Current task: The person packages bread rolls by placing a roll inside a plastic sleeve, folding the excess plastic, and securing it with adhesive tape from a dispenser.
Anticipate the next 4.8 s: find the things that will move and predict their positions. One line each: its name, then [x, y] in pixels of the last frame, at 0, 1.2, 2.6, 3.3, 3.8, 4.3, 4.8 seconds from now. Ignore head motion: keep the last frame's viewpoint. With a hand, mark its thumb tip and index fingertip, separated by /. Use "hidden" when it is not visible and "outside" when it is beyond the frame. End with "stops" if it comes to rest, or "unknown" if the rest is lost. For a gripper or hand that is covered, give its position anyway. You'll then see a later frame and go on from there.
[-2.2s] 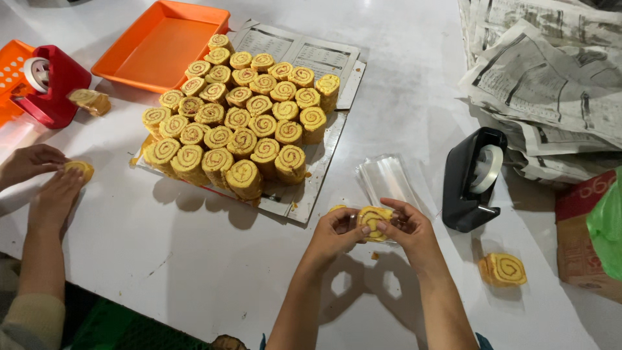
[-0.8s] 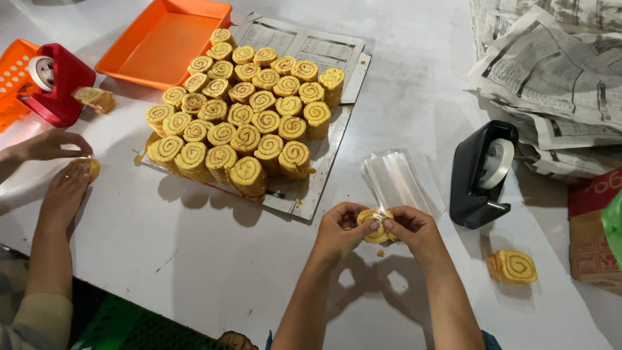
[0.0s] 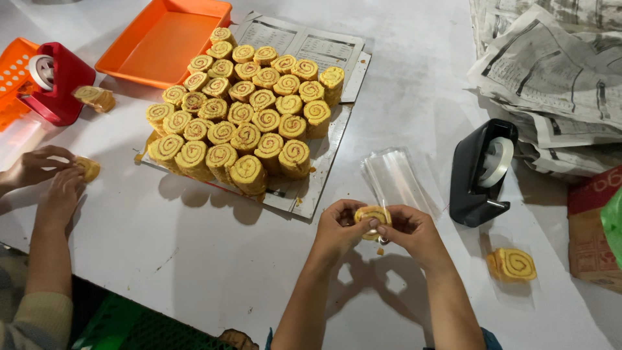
spiral cake slice in clear plastic: [372, 221] [385, 228] [377, 225] [377, 226] [378, 223] [378, 224] [404, 233]
left hand: [382, 224]/[368, 209] [382, 227]/[380, 227] [376, 222]/[366, 224] [378, 227]/[370, 220] [381, 227]/[372, 219] [383, 227]/[375, 219] [396, 244]/[389, 222]
right hand: [373, 231]/[376, 215] [508, 195]/[507, 198] [507, 222]/[514, 220] [402, 232]/[403, 203] [392, 236]/[404, 184] [388, 234]/[404, 190] [413, 242]/[415, 232]

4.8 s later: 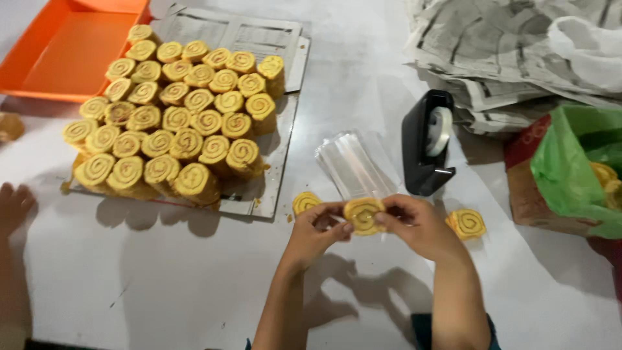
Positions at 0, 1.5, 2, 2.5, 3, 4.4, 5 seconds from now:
spiral cake slice in clear plastic: [364, 216] [469, 221] [471, 229] stops
yellow spiral cake slice: [306, 204] [306, 204] [306, 204] [306, 204] [306, 204] [304, 210] [325, 207]
clear plastic sleeve: hidden hidden hidden [362, 179] [317, 215] [271, 187] [278, 198]
left hand: [359, 228]/[349, 208] [350, 218]/[357, 213] [303, 207]/[311, 201] [239, 193]/[257, 191] [259, 218]/[288, 174] [252, 201]/[259, 173] [278, 200]/[283, 167]
right hand: [375, 223]/[376, 212] [449, 229]/[486, 214] [440, 242]/[492, 210] [374, 216]/[372, 200] [342, 210]/[338, 205] [328, 225]/[294, 209] [329, 242]/[311, 197]

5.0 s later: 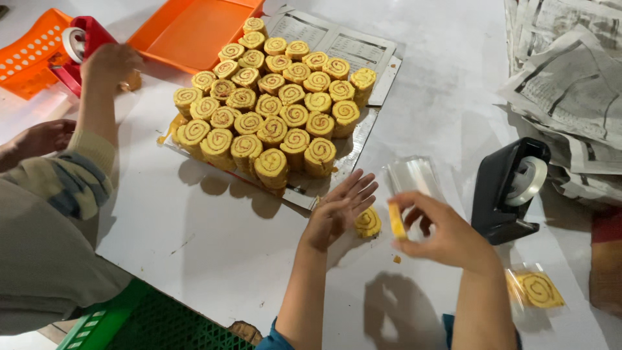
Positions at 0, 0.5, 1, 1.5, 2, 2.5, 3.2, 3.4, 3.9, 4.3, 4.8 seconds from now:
yellow spiral cake slice: [397, 220] [386, 198] [381, 197] [370, 197] [367, 201] [363, 202] [367, 201] [367, 201] [368, 200] [370, 200] [378, 197]
clear plastic sleeve: [348, 199] [357, 213] [367, 208] [369, 204] [367, 204] [373, 200] [365, 204] [367, 205] [367, 204] [370, 204] [378, 199]
left hand: [349, 201]/[360, 171] [321, 187]/[380, 188] [367, 201]/[377, 186] [365, 198]/[368, 185] [370, 200]/[370, 189] [362, 196]/[363, 186] [373, 197]/[370, 191] [379, 199]/[375, 190] [376, 198]/[376, 189] [373, 197]/[373, 185] [373, 198]/[367, 189]
right hand: [393, 255]/[383, 207] [367, 209]/[396, 187] [377, 191]/[396, 184] [377, 199]/[386, 188] [379, 206]/[383, 195] [399, 188]/[416, 179] [379, 208]/[380, 214] [377, 208]/[380, 214] [370, 223]/[378, 212] [370, 206]/[376, 198] [380, 197]/[382, 195]

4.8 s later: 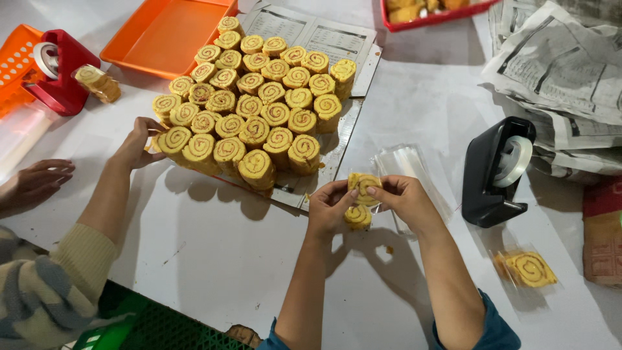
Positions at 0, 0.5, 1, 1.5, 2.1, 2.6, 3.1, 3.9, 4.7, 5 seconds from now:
yellow spiral cake slice: [364, 189] [365, 189] [362, 187] [364, 198] [393, 211] [384, 206] [383, 205] [382, 207] [390, 207] [391, 202]
clear plastic sleeve: [364, 191] [365, 191] [362, 189] [366, 199] [394, 213] [386, 209] [385, 207] [385, 208] [390, 209] [391, 205]
left hand: [360, 191]/[354, 182] [361, 192]/[353, 182] [363, 194]/[353, 182] [360, 203]/[354, 192] [385, 218]/[376, 205] [379, 213]/[371, 200] [376, 209]/[367, 197] [381, 212]/[371, 196] [389, 224]/[388, 203] [388, 220]/[381, 198]
right hand: [366, 189]/[369, 186] [367, 189]/[368, 186] [362, 189]/[366, 185] [504, 175]/[508, 175] [512, 199]/[515, 200] [513, 207]/[515, 211] [509, 216]/[512, 216] [415, 214]/[416, 206] [390, 217]/[415, 178] [384, 207]/[428, 184]

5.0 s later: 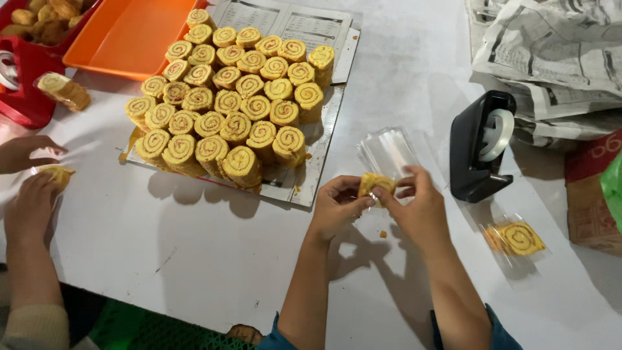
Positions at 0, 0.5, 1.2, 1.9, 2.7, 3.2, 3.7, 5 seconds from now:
yellow spiral cake slice: [376, 188] [508, 201] [516, 234] [526, 242] stops
yellow spiral cake slice: [348, 207] [348, 207] [348, 207] [348, 207] [348, 207] [348, 207] [348, 207] [368, 179]
clear plastic sleeve: [376, 191] [507, 200] [506, 236] [526, 243] stops
clear plastic sleeve: hidden hidden hidden [397, 176] [434, 190] [351, 200] [331, 184] [343, 195]
left hand: [376, 205]/[367, 184] [333, 181]/[340, 174] [314, 181]/[325, 169] [312, 179]/[319, 171] [316, 177]/[321, 173] [308, 204]/[360, 175] [325, 180]/[336, 160] [347, 188]/[354, 163]
right hand: [371, 193]/[412, 166] [502, 203]/[506, 200] [505, 235]/[529, 210] [402, 222]/[405, 200] [453, 203]/[446, 190] [390, 179]/[382, 169] [391, 162]/[383, 148] [362, 200]/[362, 168]

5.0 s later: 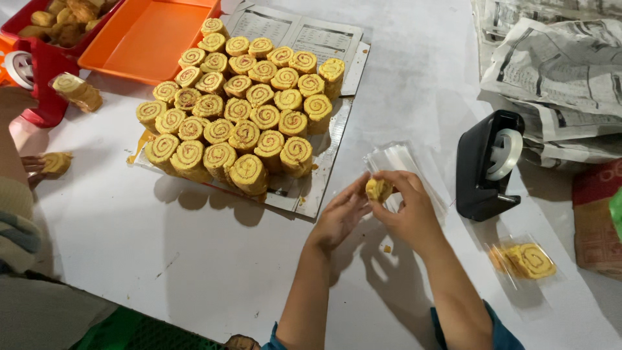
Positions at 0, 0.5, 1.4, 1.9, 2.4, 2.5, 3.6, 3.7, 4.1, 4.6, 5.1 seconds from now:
yellow spiral cake slice: [378, 190] [377, 189] [361, 189] [357, 192] [357, 194] [357, 195] [354, 193] [353, 194] [359, 200] stops
clear plastic sleeve: [352, 204] [353, 204] [360, 193] [356, 198] [358, 199] [358, 200] [366, 197] [365, 197] [359, 205] stops
left hand: [355, 198]/[363, 173] [315, 183]/[371, 174] [349, 183]/[356, 178] [353, 189]/[355, 183] [357, 189]/[357, 182] [356, 190]/[357, 183] [352, 187]/[351, 184] [352, 186]/[350, 183] [361, 194]/[357, 191] [363, 199]/[359, 191] [367, 205]/[360, 190]
right hand: [371, 211]/[372, 178] [367, 205]/[376, 175] [360, 199]/[372, 180] [366, 197]/[370, 186] [365, 198]/[371, 186] [365, 198]/[371, 185] [388, 183]/[390, 187] [390, 184]/[390, 193] [369, 198]/[372, 208] [368, 205]/[367, 204] [366, 205]/[369, 192]

